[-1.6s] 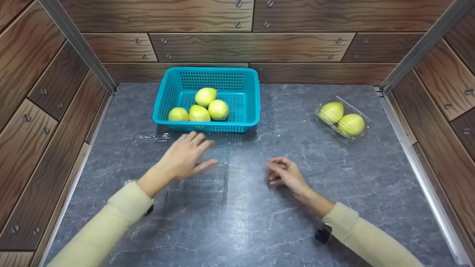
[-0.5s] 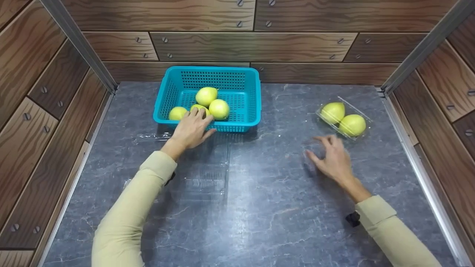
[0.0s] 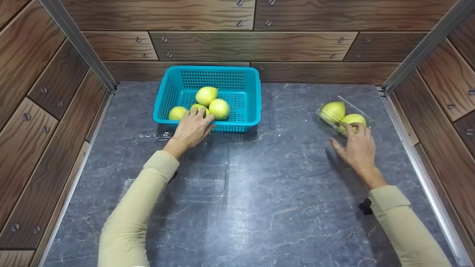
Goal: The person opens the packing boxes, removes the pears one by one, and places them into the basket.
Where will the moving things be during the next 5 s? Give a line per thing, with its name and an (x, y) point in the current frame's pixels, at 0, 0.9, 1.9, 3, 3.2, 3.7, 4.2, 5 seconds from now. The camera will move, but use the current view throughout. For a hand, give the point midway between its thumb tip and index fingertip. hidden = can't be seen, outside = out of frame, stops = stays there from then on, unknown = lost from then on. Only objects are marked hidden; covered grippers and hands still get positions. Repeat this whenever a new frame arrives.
clear plastic clamshell box: (344, 119) (343, 119) (343, 118) (335, 125) (331, 127) (322, 134) (311, 140) (295, 148)
yellow-green pear: (333, 112) (333, 113) (332, 112) (324, 119) (321, 121) (310, 128) (299, 135) (283, 145)
yellow-green pear: (353, 124) (352, 124) (352, 124) (344, 131) (341, 133) (332, 138) (322, 144) (307, 152)
right hand: (340, 136) (350, 133) (350, 135) (343, 144) (341, 146) (333, 154) (324, 161) (310, 171)

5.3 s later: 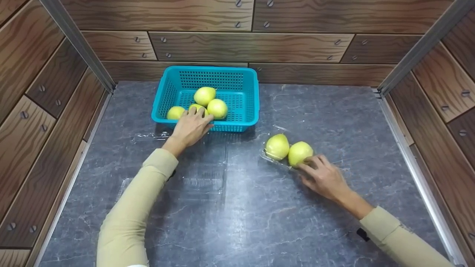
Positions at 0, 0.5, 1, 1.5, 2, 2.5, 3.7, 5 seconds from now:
clear plastic clamshell box: (289, 151) (284, 153) (280, 155) (280, 155) (280, 156) (280, 156) (280, 156) (276, 159)
yellow-green pear: (277, 147) (272, 150) (268, 153) stops
yellow-green pear: (301, 154) (295, 157) (291, 160) (292, 160) (292, 160) (292, 160) (292, 160) (287, 165)
left hand: (219, 127) (219, 127) (219, 126) (232, 128) (254, 143) (267, 163) (276, 176) (272, 176)
right hand: (304, 173) (298, 177) (294, 179) (296, 178) (305, 180) (310, 177) (313, 176) (302, 184)

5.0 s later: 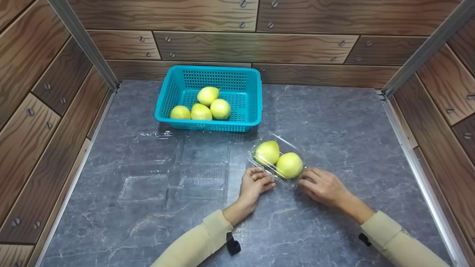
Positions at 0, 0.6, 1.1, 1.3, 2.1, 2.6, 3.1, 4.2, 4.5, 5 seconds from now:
yellow-green pear: (289, 165) (287, 168) (285, 167) (285, 169) (284, 171) stops
right hand: (304, 185) (299, 187) (294, 188) (297, 185) (297, 188) stops

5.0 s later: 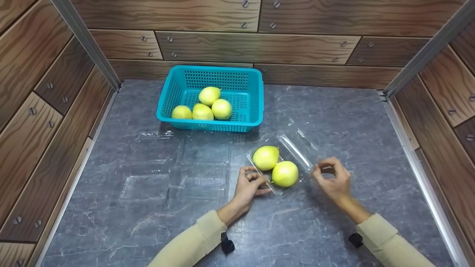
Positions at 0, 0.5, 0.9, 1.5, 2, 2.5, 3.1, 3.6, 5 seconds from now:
clear plastic clamshell box: (284, 158) (288, 156) (290, 154) (293, 154) (293, 152) (292, 151) (289, 155) (288, 163) (288, 165)
yellow-green pear: (266, 158) (266, 158) (265, 158) (267, 163) (268, 163) (270, 164) (272, 170) (274, 176) (275, 179)
yellow-green pear: (285, 174) (285, 173) (285, 173) (291, 175) (292, 173) (294, 172) (297, 175) (299, 177) (300, 176)
left hand: (268, 175) (260, 166) (260, 165) (265, 174) (261, 166) (264, 169) (266, 177) (271, 184) (273, 189)
right hand: (323, 168) (328, 164) (327, 163) (330, 156) (329, 152) (329, 148) (324, 147) (319, 147) (319, 157)

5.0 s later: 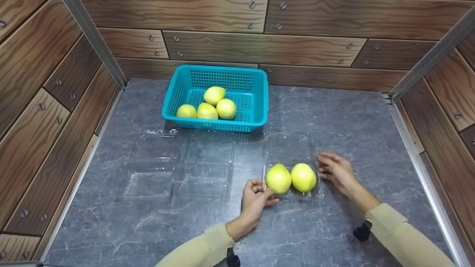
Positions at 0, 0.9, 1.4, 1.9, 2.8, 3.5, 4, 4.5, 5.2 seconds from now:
left hand: (276, 189) (275, 187) (274, 181) (287, 194) (286, 184) (289, 186) (289, 184) stops
right hand: (322, 158) (320, 170) stops

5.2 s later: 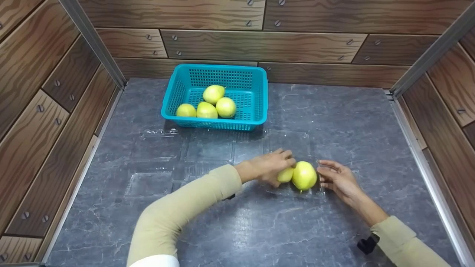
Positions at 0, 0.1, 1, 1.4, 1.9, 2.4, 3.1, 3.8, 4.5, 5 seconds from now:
yellow-green pear: (283, 171) (283, 169) (244, 144) (217, 132) (218, 119) (232, 106) (235, 108) (234, 111) (234, 114) hidden
left hand: (291, 179) (291, 178) (254, 154) (229, 141) (230, 125) (243, 112) (245, 112) (246, 115) (247, 112) (260, 110)

